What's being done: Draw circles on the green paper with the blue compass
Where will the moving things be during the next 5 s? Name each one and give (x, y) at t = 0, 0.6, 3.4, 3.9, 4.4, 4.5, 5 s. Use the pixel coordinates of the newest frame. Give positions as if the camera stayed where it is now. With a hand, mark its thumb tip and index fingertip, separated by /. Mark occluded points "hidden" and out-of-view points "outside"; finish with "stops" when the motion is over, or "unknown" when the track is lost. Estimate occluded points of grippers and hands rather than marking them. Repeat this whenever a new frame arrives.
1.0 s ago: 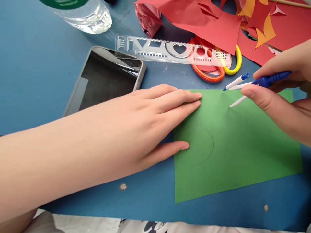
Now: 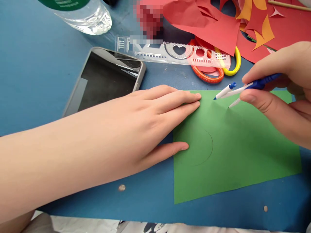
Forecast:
blue and white drawing compass: (250, 86) (243, 98) hidden hidden (236, 103) (236, 101) (247, 96)
left hand: (188, 141)/(204, 111) (187, 142)/(203, 112) (193, 140)/(203, 109) (193, 135)/(201, 109) (188, 128)/(202, 105) (188, 130)/(201, 105) (187, 137)/(200, 112)
right hand: (244, 97)/(237, 87) (246, 99)/(233, 99) unknown

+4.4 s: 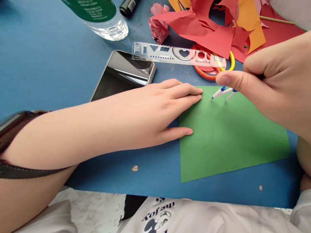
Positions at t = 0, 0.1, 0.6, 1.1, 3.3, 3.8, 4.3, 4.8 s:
blue and white drawing compass: (229, 91) (229, 89) (238, 87) (245, 85) hidden hidden (242, 105) (240, 78)
left hand: (190, 118)/(201, 100) (190, 121)/(201, 101) (189, 129)/(200, 107) (189, 129)/(198, 108) (189, 128)/(198, 104) (188, 126)/(197, 105) (189, 124)/(199, 102) (194, 120)/(201, 99)

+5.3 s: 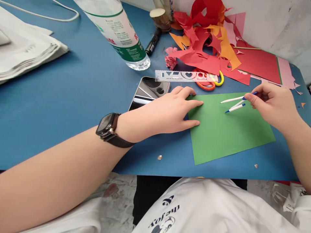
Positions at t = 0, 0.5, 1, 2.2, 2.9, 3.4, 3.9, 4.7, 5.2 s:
blue and white drawing compass: (242, 100) (258, 109) (241, 115) (242, 111) (242, 110) (241, 110) (241, 109) (240, 109) (235, 117)
right hand: (239, 92)/(253, 99) (268, 107)/(260, 106) (247, 116)/(241, 111) (247, 110)/(243, 106) (246, 109)/(243, 104) (246, 108)/(243, 102) (245, 108)/(243, 103) (245, 107)/(243, 102) (243, 117)/(232, 113)

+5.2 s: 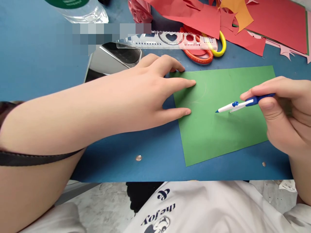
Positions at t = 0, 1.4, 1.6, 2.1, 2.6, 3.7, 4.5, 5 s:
blue and white drawing compass: (244, 104) (239, 110) (239, 109) (239, 104) (247, 96) (242, 97) (237, 109) (238, 109)
right hand: (257, 105)/(240, 98) (198, 108)/(204, 70) (240, 109)/(224, 104) (245, 103)/(230, 109) (255, 92)/(243, 91) (179, 109)/(191, 52) (233, 107)/(220, 102) (249, 107)/(226, 109)

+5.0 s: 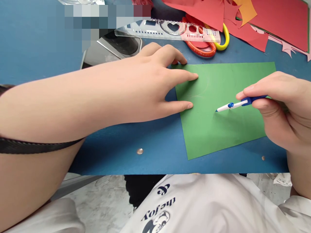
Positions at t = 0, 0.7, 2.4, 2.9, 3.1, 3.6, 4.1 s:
blue and white drawing compass: (242, 103) (241, 102) (251, 87) (252, 87) (251, 87) (251, 87) (246, 93)
right hand: (252, 101)/(229, 103) (252, 97)/(229, 107) (266, 81)/(249, 79) (263, 82)/(249, 76) (267, 79)/(249, 77) (266, 82)/(249, 78) (208, 80)/(213, 42)

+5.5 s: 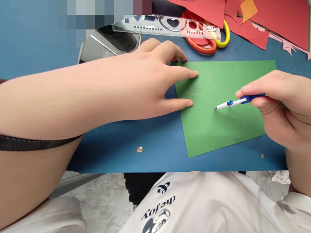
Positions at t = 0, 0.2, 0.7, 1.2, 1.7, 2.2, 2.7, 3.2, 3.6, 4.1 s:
blue and white drawing compass: (241, 100) (240, 102) (240, 102) (241, 100) (241, 100) (245, 93) (251, 86) (250, 84) (243, 89) (243, 112)
right hand: (199, 92)/(196, 49) (194, 92)/(194, 46) (198, 98)/(193, 59) (253, 96)/(229, 102) (257, 96)/(229, 108) (257, 87)/(234, 95) (231, 86)/(231, 71) (259, 76)/(244, 77) (251, 81)/(233, 87) (259, 100)/(236, 116)

